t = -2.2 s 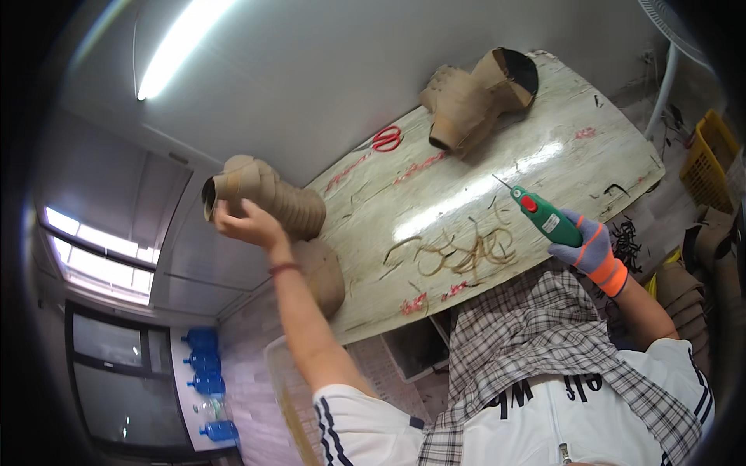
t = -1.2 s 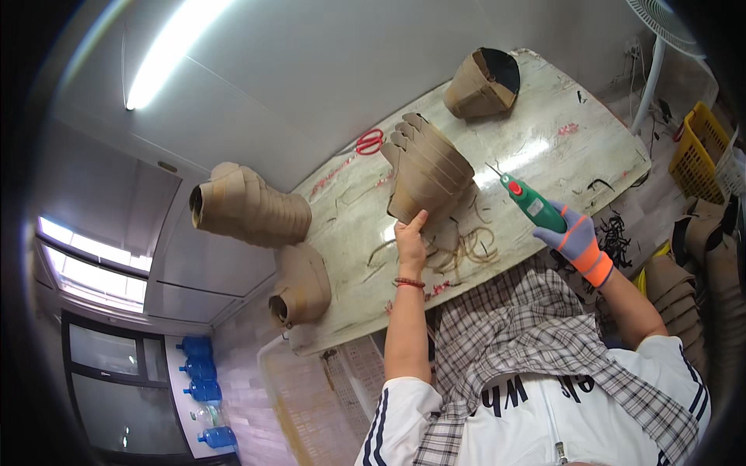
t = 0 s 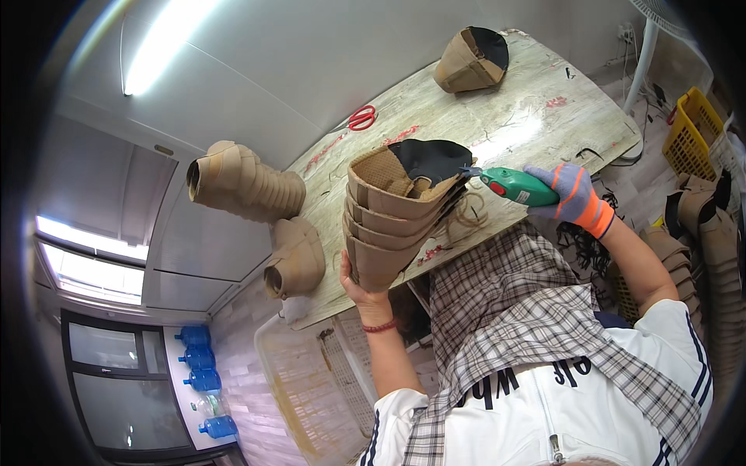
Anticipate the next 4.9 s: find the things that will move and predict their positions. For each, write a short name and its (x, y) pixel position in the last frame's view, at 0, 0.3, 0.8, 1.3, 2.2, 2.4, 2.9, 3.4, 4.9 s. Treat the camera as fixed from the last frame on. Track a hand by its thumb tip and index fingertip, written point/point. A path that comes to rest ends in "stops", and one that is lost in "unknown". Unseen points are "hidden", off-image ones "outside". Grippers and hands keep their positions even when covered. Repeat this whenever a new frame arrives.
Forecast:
green electric scissors: (518, 188) (520, 195) (506, 211) (484, 207) (474, 191) (474, 194) (467, 180) (490, 158) (503, 206)
tan shoe upper: (387, 239) (394, 239) (398, 237) (386, 237) (380, 232) (381, 234) (390, 232) (332, 174) (374, 234)
tan shoe upper: (408, 181) (416, 180) (418, 175) (400, 168) (381, 148) (381, 151) (391, 152) hidden (376, 121)
tan shoe upper: (394, 217) (399, 217) (402, 210) (392, 193) (378, 166) (378, 169) (388, 170) hidden (395, 187)
tan shoe upper: (389, 233) (394, 233) (397, 227) (388, 212) (374, 185) (375, 188) (384, 186) hidden (380, 219)
left hand: (342, 254)/(353, 232) (345, 252)/(356, 232) (348, 259)/(365, 230) (392, 268)/(371, 239) (427, 268)/(412, 255) (427, 270)/(414, 257) (431, 279)/(427, 266) (346, 202)/(335, 206) (322, 241)/(335, 225)
right hand: (533, 210)/(528, 169) (538, 219)/(529, 174) (520, 236)/(515, 192) (493, 240)/(492, 196) (479, 221)/(482, 196) (482, 223)/(484, 200) (468, 199)/(473, 195) (489, 174)/(495, 172) (517, 232)/(512, 188)

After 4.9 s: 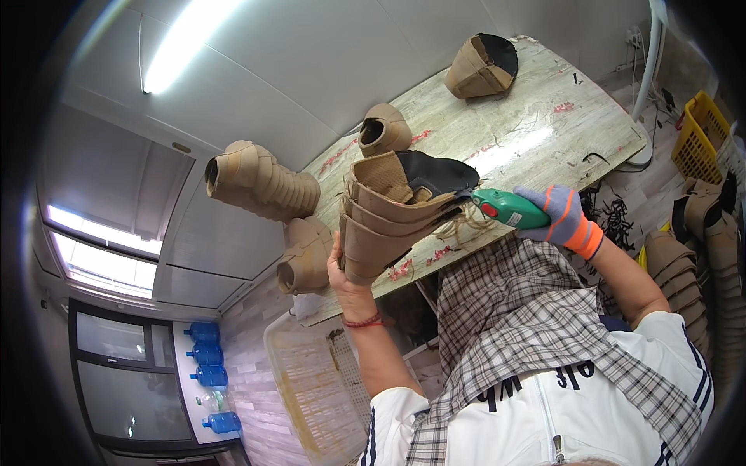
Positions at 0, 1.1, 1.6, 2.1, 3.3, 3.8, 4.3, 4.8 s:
green electric scissors: (508, 209) (476, 192) (480, 194) (480, 180) (516, 163) (514, 164) (505, 161) (495, 180)
tan shoe upper: (382, 231) (383, 219) (385, 225) (400, 227) (351, 115) (365, 115) (307, 98) (359, 196)
tan shoe upper: (406, 189) (377, 145) (379, 150) (394, 150) hidden (398, 117) (440, 103) (440, 103)
tan shoe upper: (390, 219) (371, 166) (372, 172) (389, 174) hidden hidden hidden (371, 167)
left hand: (334, 239)/(347, 224) (419, 262)/(400, 246) (426, 264)/(410, 253) (438, 277)/(431, 269) (348, 122)/(338, 120) (359, 118)/(350, 113) (298, 100)/(291, 96) (309, 214)/(317, 200)
right hand: (522, 234)/(517, 191) (483, 225)/(484, 197) (486, 225)/(489, 209) (485, 205)/(490, 202) (517, 184)/(522, 179) (516, 186)/(522, 179) (507, 185)/(513, 170) (506, 209)/(507, 164)

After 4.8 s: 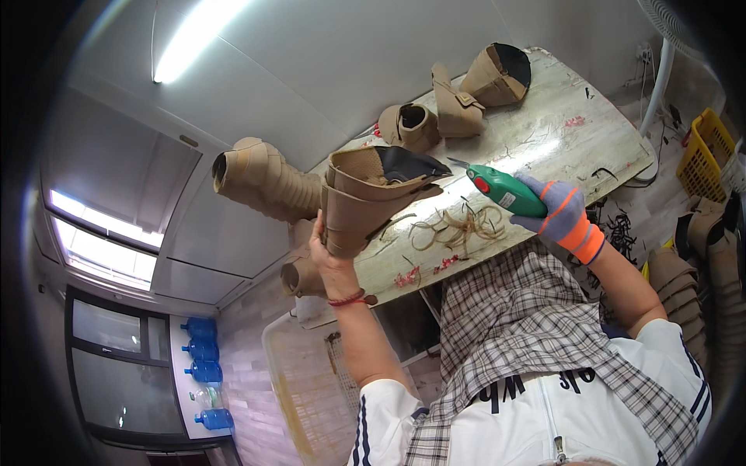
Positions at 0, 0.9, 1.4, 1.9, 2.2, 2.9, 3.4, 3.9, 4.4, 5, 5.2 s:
green electric scissors: (506, 191) (510, 220) (485, 223) (480, 209) (482, 195) (505, 186) (485, 206) (489, 187) (500, 173) (514, 215) (515, 217)
tan shoe upper: (367, 200) (406, 219) (397, 224) (397, 212) (406, 214) (320, 157) (395, 183) (409, 173) (430, 192) (397, 212) (397, 211)
tan shoe upper: (382, 172) (422, 191) (407, 191) (397, 172) (405, 158) (362, 161) stops
left hand: (316, 216)/(325, 202) (361, 232)/(365, 218) (385, 245)/(379, 228) (420, 251)/(408, 238) (437, 262)/(429, 251) (345, 186)/(336, 188) (392, 204)/(377, 183) (435, 219)/(431, 212) (437, 245)/(429, 226) (349, 218)/(356, 205) (349, 217)/(358, 200)
right hand: (515, 221)/(518, 176) (523, 243)/(522, 203) (490, 256)/(492, 215) (485, 240)/(488, 210) (485, 223)/(487, 206) (505, 210)/(510, 193) (489, 236)/(494, 201) (493, 213)/(495, 199) (504, 198)/(505, 191) (521, 240)/(524, 201) (523, 242)/(525, 203)

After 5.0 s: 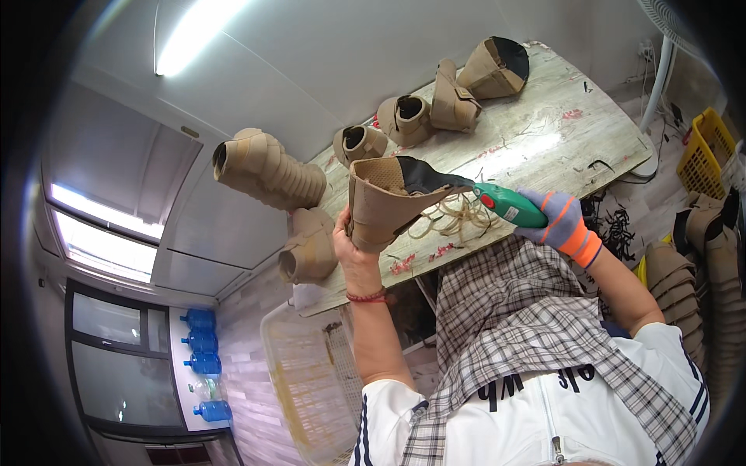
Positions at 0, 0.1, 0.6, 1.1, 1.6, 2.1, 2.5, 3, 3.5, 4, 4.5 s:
green electric scissors: (511, 205) (511, 207) (502, 211) (500, 213) (534, 181) (531, 179) (534, 180) (537, 178) (541, 182) (534, 181) (551, 172)
tan shoe upper: (394, 200) (394, 199) (396, 203) (354, 152) (346, 130) stops
tan shoe upper: (452, 103) (452, 103) (452, 103) (452, 103) (452, 103) (397, 105) (424, 109) (419, 99) (422, 95) (395, 118) (384, 129)
left hand: (346, 206)/(353, 193) (346, 205)/(355, 188) (349, 207)/(359, 189) (339, 152)/(339, 142) (441, 111)/(424, 103) (378, 121)/(377, 118) (416, 118)/(392, 113) (416, 101)/(391, 99) (448, 109)/(446, 100) (381, 131)/(378, 123) (467, 101)/(458, 104)
right hand: (518, 230)/(521, 190) (519, 232)/(522, 193) (512, 236)/(513, 196) (505, 242)/(508, 198) (533, 210)/(542, 172) (532, 208)/(537, 172) (532, 211)/(540, 175) (536, 205)/(548, 174) (539, 207)/(550, 177) (536, 208)/(544, 179) (552, 198)/(566, 176)

